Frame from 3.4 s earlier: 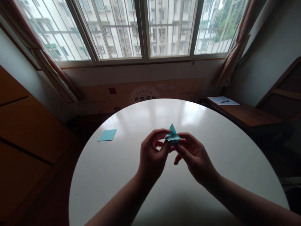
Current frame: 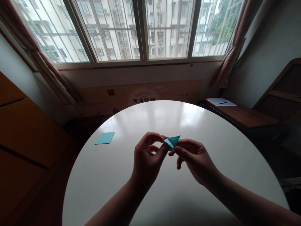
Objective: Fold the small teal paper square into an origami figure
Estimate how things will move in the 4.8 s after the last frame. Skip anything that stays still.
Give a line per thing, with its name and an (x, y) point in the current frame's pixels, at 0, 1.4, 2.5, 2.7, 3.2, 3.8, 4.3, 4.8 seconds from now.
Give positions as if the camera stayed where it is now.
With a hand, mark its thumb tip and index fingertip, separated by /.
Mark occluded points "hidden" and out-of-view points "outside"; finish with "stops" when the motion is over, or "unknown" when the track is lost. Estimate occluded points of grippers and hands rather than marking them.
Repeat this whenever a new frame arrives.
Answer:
left hand: (170, 143)/(164, 142) (175, 144)/(172, 140) (172, 143)/(170, 136) (172, 148)/(173, 141) (166, 138)/(169, 139) (174, 140)/(176, 146) (171, 140)/(173, 142) (172, 141)/(171, 143)

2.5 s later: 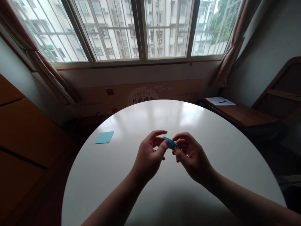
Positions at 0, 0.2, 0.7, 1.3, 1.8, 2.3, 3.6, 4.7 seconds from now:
left hand: (170, 142)/(169, 135) (171, 146)/(172, 140) (164, 137)/(168, 138) (172, 139)/(175, 145) (170, 139)/(171, 141) (170, 140)/(170, 142) (169, 147)/(172, 144) (174, 144)/(175, 141)

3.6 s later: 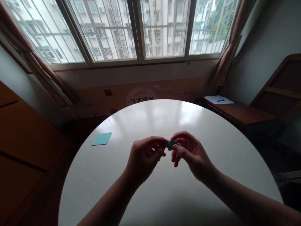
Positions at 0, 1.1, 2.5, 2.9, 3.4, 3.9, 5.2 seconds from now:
left hand: (165, 148)/(168, 145) (170, 145)/(171, 141) (161, 136)/(167, 137) (167, 143)/(169, 142) (168, 144)/(170, 141) (163, 138)/(165, 135) (169, 142)/(170, 146)
right hand: (173, 147)/(172, 143) (172, 146)/(174, 141) (171, 150)/(170, 144) (171, 151)/(172, 144) (170, 151)/(172, 145) (171, 150)/(172, 143) (168, 152)/(173, 144)

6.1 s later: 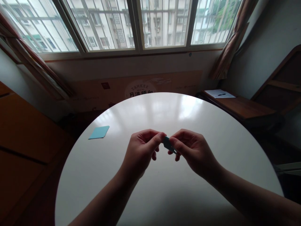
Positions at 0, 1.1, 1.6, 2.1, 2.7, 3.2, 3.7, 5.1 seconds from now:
folded teal origami paper: (168, 144) (168, 147) (167, 146) (167, 143) (164, 149) (164, 146) (170, 149) (164, 138)
left hand: (167, 135)/(166, 141) (169, 142)/(169, 145) (168, 141)/(170, 145) (166, 140)/(168, 146) (169, 138)/(167, 139) (167, 135)/(165, 140) (170, 142)/(169, 145) (167, 134)/(165, 143)
right hand: (169, 141)/(169, 146) (168, 141)/(167, 140) (168, 140)/(166, 139) (169, 138)/(167, 137) (164, 145)/(163, 146) (167, 141)/(166, 143) (169, 144)/(169, 147) (167, 139)/(170, 147)

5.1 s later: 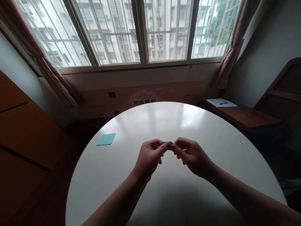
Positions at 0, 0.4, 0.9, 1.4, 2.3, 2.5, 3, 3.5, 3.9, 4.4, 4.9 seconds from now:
left hand: (171, 142)/(169, 150) (170, 141)/(167, 150) (171, 142)/(170, 152) (172, 146)/(171, 152) (170, 145)/(167, 149) (170, 143)/(166, 148) (167, 140)/(163, 145) (169, 142)/(168, 146) (173, 145)/(171, 150) (170, 144)/(167, 152) (166, 140)/(166, 142)
right hand: (171, 146)/(174, 154) (171, 148)/(174, 156) (173, 144)/(173, 153) (171, 149)/(171, 151) (172, 147)/(173, 150) (174, 145)/(174, 148) (175, 141)/(177, 149) (174, 147)/(177, 154) (170, 150)/(173, 153) (171, 149)/(170, 145) (171, 142)/(171, 145)

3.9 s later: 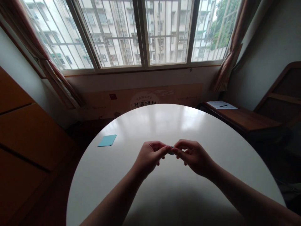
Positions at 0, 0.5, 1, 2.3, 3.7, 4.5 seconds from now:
folded teal origami paper: (171, 151) (171, 150) (170, 142) (173, 141) (173, 142) (174, 145)
left hand: (173, 147)/(171, 151) (170, 146)/(167, 154) (166, 142)/(167, 143) (168, 143)/(170, 140) (173, 142)/(171, 146) (176, 146)/(173, 144)
right hand: (170, 152)/(173, 155) (171, 150)/(170, 147) (171, 143)/(171, 146) (172, 145)/(169, 145) (172, 146)/(170, 146) (174, 147)/(171, 149)

